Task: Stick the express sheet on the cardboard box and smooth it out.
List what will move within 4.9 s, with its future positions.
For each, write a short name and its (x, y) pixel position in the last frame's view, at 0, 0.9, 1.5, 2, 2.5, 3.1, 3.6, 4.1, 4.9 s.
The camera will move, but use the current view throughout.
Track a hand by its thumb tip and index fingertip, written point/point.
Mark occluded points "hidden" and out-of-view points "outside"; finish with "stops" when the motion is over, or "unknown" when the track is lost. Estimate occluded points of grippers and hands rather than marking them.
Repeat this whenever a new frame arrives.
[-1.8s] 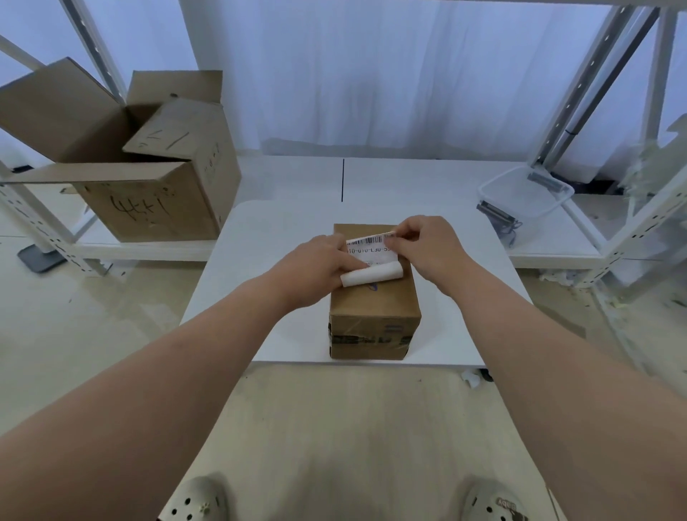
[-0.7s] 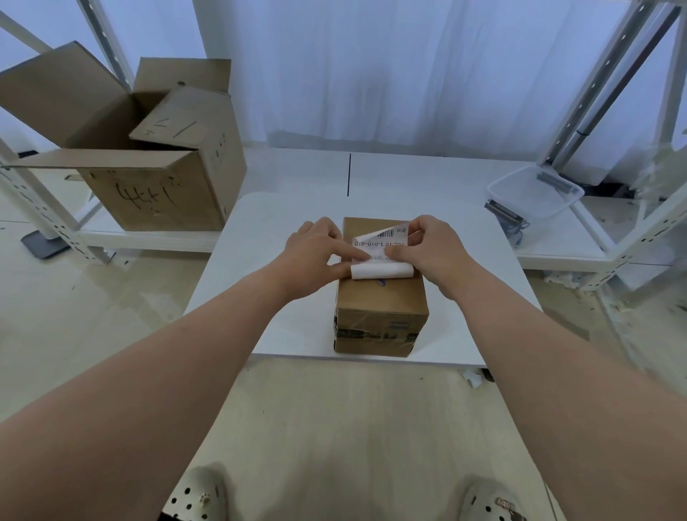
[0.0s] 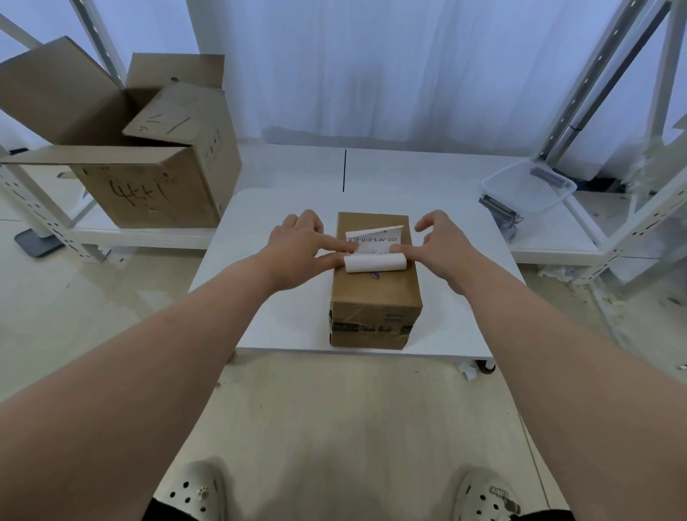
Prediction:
left hand: (346, 250)/(356, 238) (357, 246)/(369, 244) (346, 253)/(349, 245) (346, 255)/(346, 232) (345, 243)/(347, 234) (388, 233)/(388, 246) (368, 229)/(360, 252) (353, 235)/(356, 231) (354, 239)/(359, 218)
right hand: (391, 244)/(410, 227) (397, 245)/(386, 244) (379, 238)/(373, 261) (363, 224)/(349, 251) (373, 224)/(358, 254) (394, 230)/(392, 262) (397, 224)/(384, 255) (392, 230)/(381, 257) (379, 214)/(372, 218)

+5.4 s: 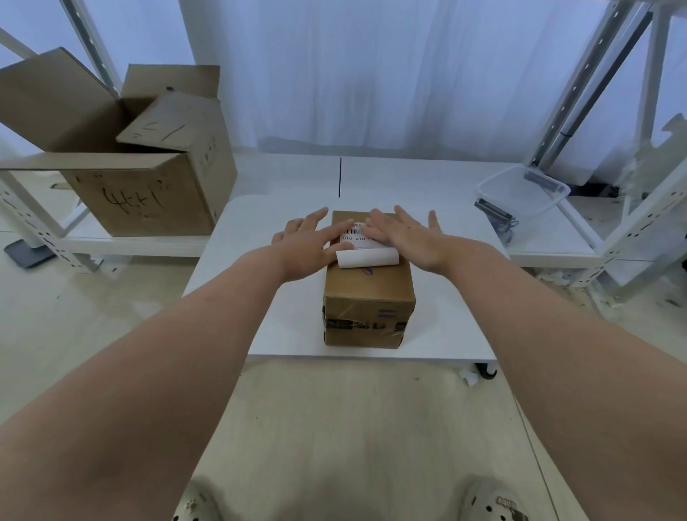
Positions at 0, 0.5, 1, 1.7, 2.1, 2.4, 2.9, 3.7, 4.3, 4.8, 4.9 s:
left hand: (349, 243)/(350, 217) (361, 223)/(357, 223) (351, 206)/(344, 199) (363, 220)/(345, 209) (362, 209)/(361, 205) (350, 250)/(365, 247) (351, 250)/(361, 236) (369, 266)/(366, 235) (366, 245)/(370, 230) (363, 275)/(363, 238) (363, 278)/(363, 238)
right hand: (370, 208)/(357, 223) (387, 218)/(382, 222) (377, 221)/(384, 206) (368, 225)/(379, 208) (395, 210)/(390, 194) (389, 236)/(378, 239) (417, 212)/(390, 251) (371, 240)/(369, 235) (385, 242)/(373, 231) (385, 249)/(376, 238) (387, 254)/(375, 248)

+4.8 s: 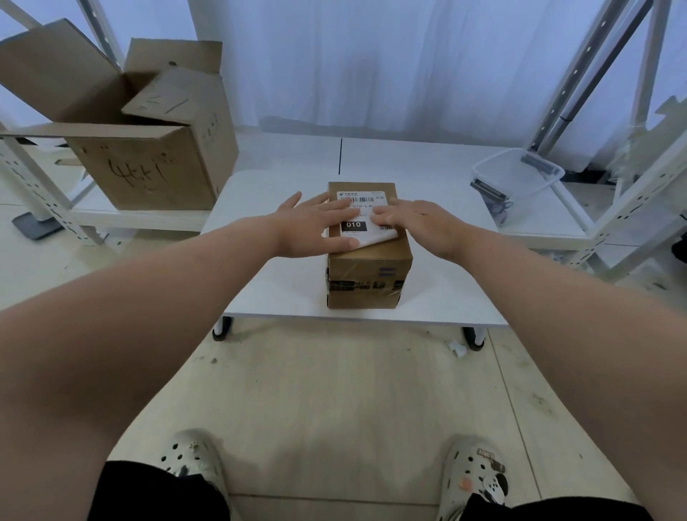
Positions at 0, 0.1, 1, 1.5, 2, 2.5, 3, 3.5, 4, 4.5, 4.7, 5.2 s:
left hand: (357, 238)/(358, 205) (356, 241)/(358, 206) (370, 257)/(378, 209) (359, 278)/(380, 218) (374, 284)/(393, 216) (380, 284)/(405, 227) (374, 282)/(400, 227) (365, 213)/(339, 190) (354, 248)/(357, 231) (347, 232)/(354, 231) (363, 240)/(361, 231) (369, 213)/(351, 223)
right hand: (377, 213)/(370, 206) (379, 218)/(369, 214) (381, 261)/(377, 210) (376, 253)/(379, 205) (378, 252)/(380, 205) (379, 254)/(393, 177) (377, 256)/(389, 180) (367, 216)/(402, 191) (376, 241)/(371, 222) (379, 233)/(370, 213) (369, 235)/(375, 211) (366, 200)/(389, 207)

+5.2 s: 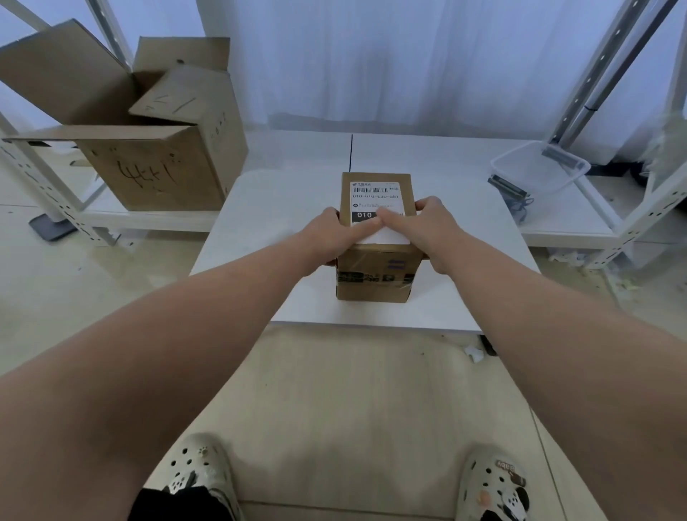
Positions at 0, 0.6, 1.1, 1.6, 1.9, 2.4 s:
left hand: (382, 216)/(363, 226) (365, 201)/(341, 207) (347, 170)/(330, 190) (350, 174)/(335, 199) (337, 173)/(338, 209) (360, 211)/(343, 213)
right hand: (378, 202)/(403, 208) (375, 197)/(395, 205) (389, 173)/(392, 202) (386, 174)/(398, 187) (399, 175)/(394, 206) (387, 221)/(399, 193)

